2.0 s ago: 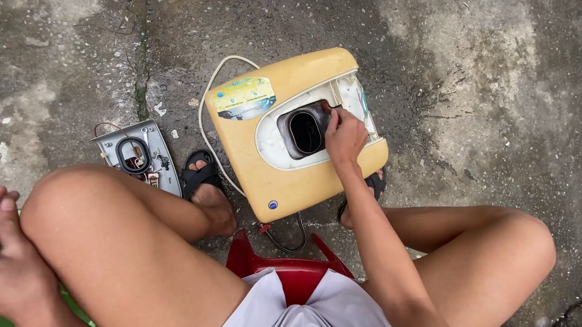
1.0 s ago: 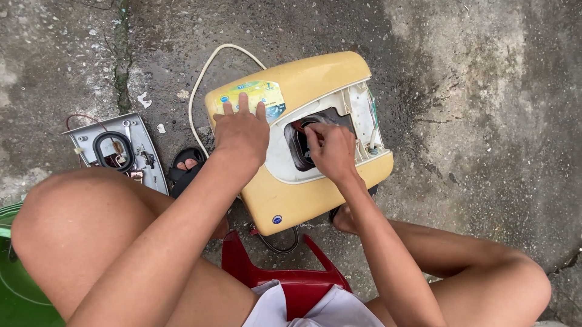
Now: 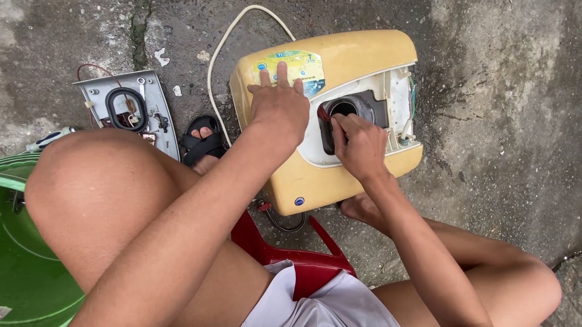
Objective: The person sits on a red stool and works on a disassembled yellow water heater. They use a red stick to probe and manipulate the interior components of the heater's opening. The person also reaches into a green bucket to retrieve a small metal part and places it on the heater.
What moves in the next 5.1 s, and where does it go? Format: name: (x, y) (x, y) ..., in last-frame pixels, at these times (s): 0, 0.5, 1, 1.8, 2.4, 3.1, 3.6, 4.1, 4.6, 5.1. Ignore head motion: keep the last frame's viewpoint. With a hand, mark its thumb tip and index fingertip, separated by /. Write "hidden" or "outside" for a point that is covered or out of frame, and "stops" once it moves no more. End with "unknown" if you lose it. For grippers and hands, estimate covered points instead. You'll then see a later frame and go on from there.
red stick: (326, 116) (334, 112) (326, 111) (345, 98) (343, 98) (346, 100) (340, 99) (349, 93) (341, 104) (328, 108)
right hand: (336, 123)/(332, 123) (349, 113)/(346, 114) (341, 109)/(340, 119) (354, 97)/(351, 97) (354, 95)/(351, 93) (355, 95)/(353, 93) (354, 96)/(352, 94) (354, 95)/(352, 93) (353, 96)/(350, 96) (343, 98)/(340, 100)

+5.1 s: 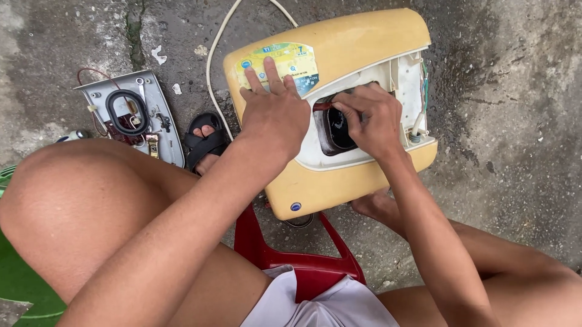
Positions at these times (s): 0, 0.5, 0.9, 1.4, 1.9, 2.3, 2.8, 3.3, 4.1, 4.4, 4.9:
red stick: (325, 106) (348, 90) (354, 91) (355, 89) (339, 91) (340, 92) (340, 94) (344, 97) (325, 145) (327, 145) (326, 138)
left hand: (269, 133)/(281, 85) (272, 134)/(285, 77) (269, 134)/(283, 77) (270, 134)/(284, 78) (274, 133)/(285, 77) (274, 135)/(288, 81) (273, 134)/(285, 79) (270, 133)/(285, 78) (276, 135)/(287, 81) (281, 133)/(288, 79) (290, 125)/(287, 78)
right hand: (341, 94)/(338, 96) (359, 89)/(356, 90) (366, 89)/(365, 87) (362, 92)/(361, 89) (342, 90)/(342, 90) (351, 87)/(351, 89) (349, 94)/(346, 93) (356, 89)/(351, 88) (339, 148)/(337, 148) (339, 157)/(338, 152) (335, 148)/(336, 143)

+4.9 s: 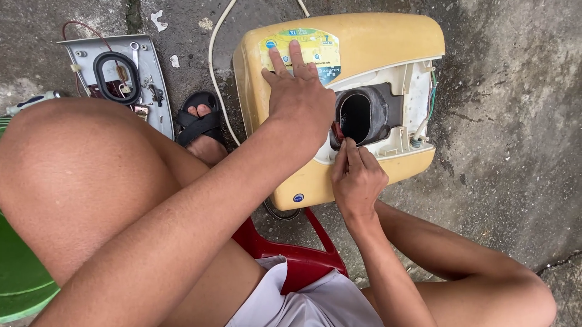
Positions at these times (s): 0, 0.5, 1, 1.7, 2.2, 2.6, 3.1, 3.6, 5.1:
red stick: (339, 134) (341, 141) (341, 121) (341, 136) (348, 133) (353, 109) (353, 101) (355, 101) (362, 96)
left hand: (308, 117)/(310, 69) (313, 108)/(311, 67) (301, 116)/(311, 69) (306, 118)/(312, 70) (306, 118)/(314, 71) (310, 123)/(316, 77) (313, 125)/(315, 79) (312, 128)/(314, 78) (316, 124)/(321, 78)
right hand: (348, 145)/(349, 141) (348, 147)/(345, 147) (352, 134)/(344, 146) (354, 146)/(347, 156) (362, 139)/(353, 155) (368, 112)/(362, 120) (369, 101)/(366, 111) stops

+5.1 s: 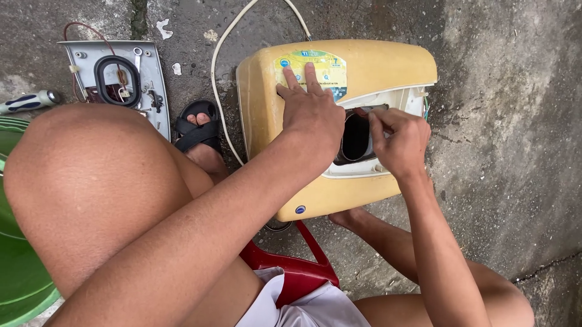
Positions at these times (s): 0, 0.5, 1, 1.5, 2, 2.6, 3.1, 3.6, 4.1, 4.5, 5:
red stick: (363, 114) (385, 123) (389, 120) (395, 122) (390, 132) (395, 118) (455, 152) (447, 162) (404, 187) (430, 174) (340, 180)
yellow water heater: (337, 127) (338, 127) (339, 126) (339, 127) (334, 126) (336, 128) (360, 140) (393, 169) (381, 164) (364, 146) (355, 143)
left hand: (320, 138)/(325, 94) (315, 136)/(326, 92) (305, 137)/(324, 92) (304, 137)/(323, 91) (314, 137)/(323, 91) (318, 137)/(323, 95) (360, 148)/(367, 132) (401, 191)/(413, 159) (385, 183)/(384, 175) (323, 186)/(348, 129) (287, 179)/(295, 92)
right hand: (369, 116)/(365, 125) (396, 127)/(392, 130) (400, 125)/(393, 137) (409, 127)/(405, 143) (404, 130)/(407, 151) (407, 120)/(411, 141) (466, 157)/(462, 151) (458, 175)/(449, 164) (405, 201)/(404, 183) (426, 180)/(427, 183) (345, 188)/(341, 188)

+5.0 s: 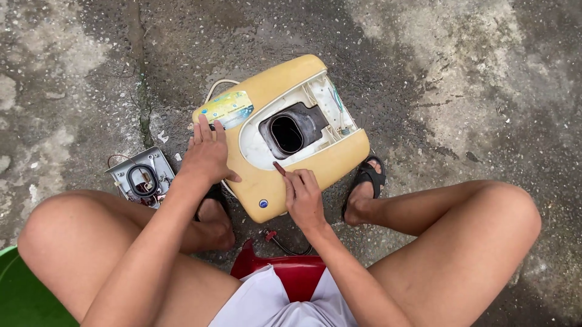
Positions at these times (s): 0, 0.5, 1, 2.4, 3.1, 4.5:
red stick: (281, 170) (301, 161) (260, 192) (205, 123) (225, 98) (232, 86)
yellow water heater: (282, 139) (283, 136) (282, 138) (245, 145) (236, 143) (255, 132)
left hand: (240, 186)/(216, 126) (226, 180)/(221, 135) (214, 150)/(220, 137) (163, 125)/(148, 122) (161, 127)/(144, 131) (171, 127)/(159, 111)
right hand: (289, 174)/(287, 176) (306, 169)/(303, 170) (271, 194)/(268, 194) (219, 119)/(214, 121) (238, 102)/(232, 101) (242, 87)/(241, 87)

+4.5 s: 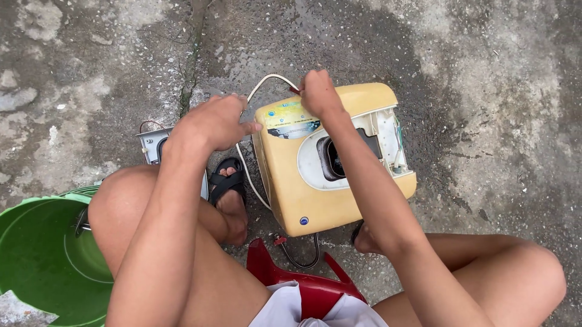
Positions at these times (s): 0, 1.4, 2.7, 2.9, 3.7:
red stick: (296, 91) (320, 244) (524, 172) (507, 168) (494, 170)
yellow water heater: (335, 157) (330, 163) (320, 157) stops
left hand: (258, 130)/(243, 108) (253, 137)/(235, 126) (390, 177)/(371, 149) (375, 179)/(365, 152) (354, 172)/(348, 140)
right hand: (306, 94)/(304, 94) (347, 245)/(333, 239) (523, 184)/(531, 182) (506, 177)/(513, 178) (495, 177)/(499, 178)

